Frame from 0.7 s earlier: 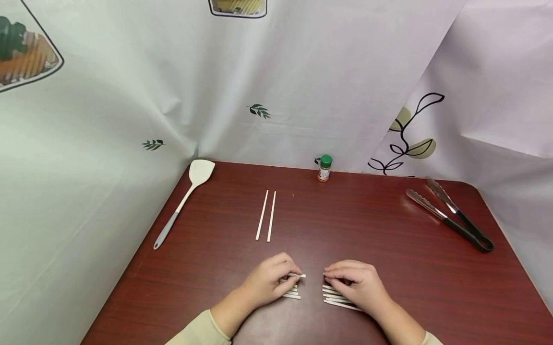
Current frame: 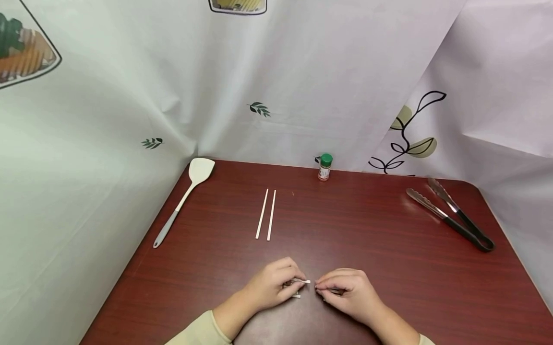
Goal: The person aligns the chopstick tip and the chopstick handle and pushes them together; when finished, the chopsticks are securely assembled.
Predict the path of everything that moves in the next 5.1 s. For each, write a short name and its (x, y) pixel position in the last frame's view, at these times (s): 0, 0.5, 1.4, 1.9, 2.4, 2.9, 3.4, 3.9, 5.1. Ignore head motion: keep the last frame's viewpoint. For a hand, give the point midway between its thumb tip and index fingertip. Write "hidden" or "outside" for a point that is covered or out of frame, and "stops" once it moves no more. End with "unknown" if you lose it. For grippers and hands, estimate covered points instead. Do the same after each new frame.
white chopstick handle: (294, 279) (296, 281) (297, 289) (298, 286) (299, 286) (299, 286) (299, 277) (305, 268) (296, 253)
white chopstick tip: (334, 290) (332, 291) (331, 293) (333, 290) (333, 289) (332, 289) (332, 284) (341, 253) (303, 219)
left hand: (303, 286) (304, 288) (305, 296) (305, 292) (307, 292) (308, 292) (301, 283) (302, 275) (296, 262)
right hand: (315, 294) (312, 297) (315, 300) (319, 297) (316, 295) (315, 296) (316, 288) (338, 250) (298, 218)

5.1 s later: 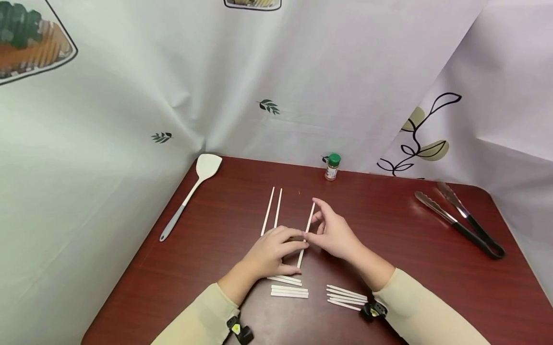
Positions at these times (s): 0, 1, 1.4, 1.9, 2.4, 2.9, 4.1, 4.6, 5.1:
white chopstick handle: (302, 252) (297, 249) (291, 243) (293, 242) (292, 240) (290, 235) (287, 229) stops
white chopstick tip: (310, 218) (299, 221) (299, 218) (294, 214) (293, 212) (291, 208) (289, 203) stops
left hand: (302, 261) (296, 260) (294, 253) (287, 253) (288, 250) (286, 245) (282, 238) (288, 237) (292, 252)
right hand: (305, 217) (294, 224) (293, 220) (293, 219) (287, 222) (284, 218) (282, 210) (305, 206) (347, 220)

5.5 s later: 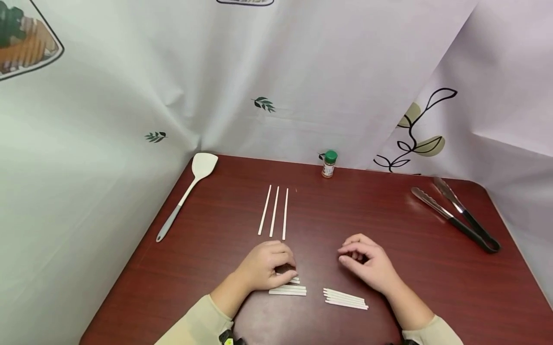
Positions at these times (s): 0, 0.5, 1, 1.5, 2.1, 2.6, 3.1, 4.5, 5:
white chopstick tip: (344, 293) (344, 293) (341, 291) (341, 293) (341, 294) (345, 285) (348, 280) (346, 286) (340, 281)
bunch of white chopstick handles: (289, 289) (291, 289) (291, 290) (290, 290) (289, 294) (288, 299) (293, 301) stops
left hand: (292, 273) (295, 292) (295, 292) (296, 292) (293, 291) (293, 298) (293, 292) (303, 283) (305, 283)
right hand: (338, 259) (324, 294) (325, 297) (325, 305) (325, 305) (328, 294) (332, 283) (330, 292) (323, 280)

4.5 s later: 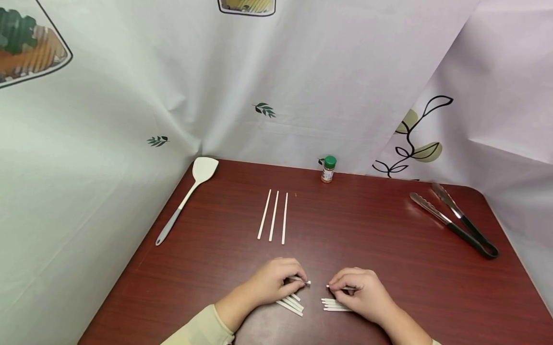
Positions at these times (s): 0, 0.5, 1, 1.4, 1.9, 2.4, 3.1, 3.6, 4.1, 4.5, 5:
white chopstick tip: (346, 289) (339, 285) (336, 290) (336, 295) stops
left hand: (303, 287) (304, 287) (304, 285) (304, 285) (306, 288) (306, 290) (308, 292) (308, 292) (308, 293) stops
right hand: (329, 295) (322, 284) (319, 291) (319, 296) (314, 297) (314, 295) (315, 295) (318, 297) (314, 297) stops

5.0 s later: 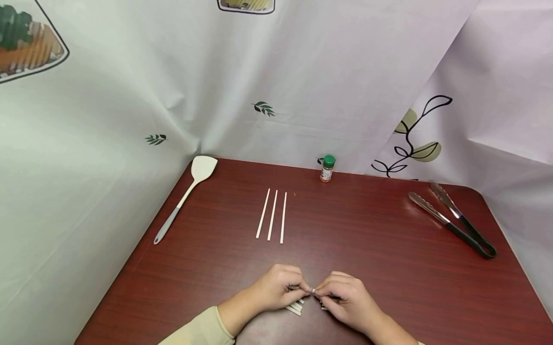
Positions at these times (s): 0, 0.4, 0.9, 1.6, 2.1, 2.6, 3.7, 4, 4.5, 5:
white chopstick handle: (298, 287) (296, 287) (299, 276) (314, 272) (317, 271) (315, 266) (302, 250) (299, 245) (294, 236) (291, 231)
white chopstick tip: (332, 294) (330, 292) (334, 276) (346, 253) (343, 247) (335, 240) (306, 221) (301, 216) (295, 209) (294, 206)
left hand: (307, 297) (306, 294) (306, 281) (307, 284) (307, 285) (308, 285) (301, 264) (298, 259) (293, 248) (290, 241)
right hand: (313, 299) (313, 298) (327, 283) (345, 253) (344, 247) (334, 240) (302, 221) (296, 220) (290, 215) (288, 212)

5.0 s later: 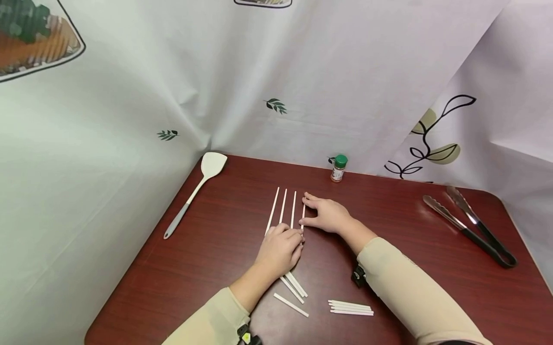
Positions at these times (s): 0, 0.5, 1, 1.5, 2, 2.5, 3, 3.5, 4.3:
bunch of white chopstick handles: (293, 290) (293, 290) (293, 290) (293, 290) (293, 290) (293, 290) (293, 290) (293, 290) (305, 296)
left hand: (300, 242) (299, 240) (299, 240) (300, 244) (307, 256) (311, 265) (311, 272) (309, 292) (301, 304)
right hand: (298, 212) (298, 212) (298, 212) (301, 208) (315, 213) (340, 228) (344, 250) (332, 293) (330, 310)

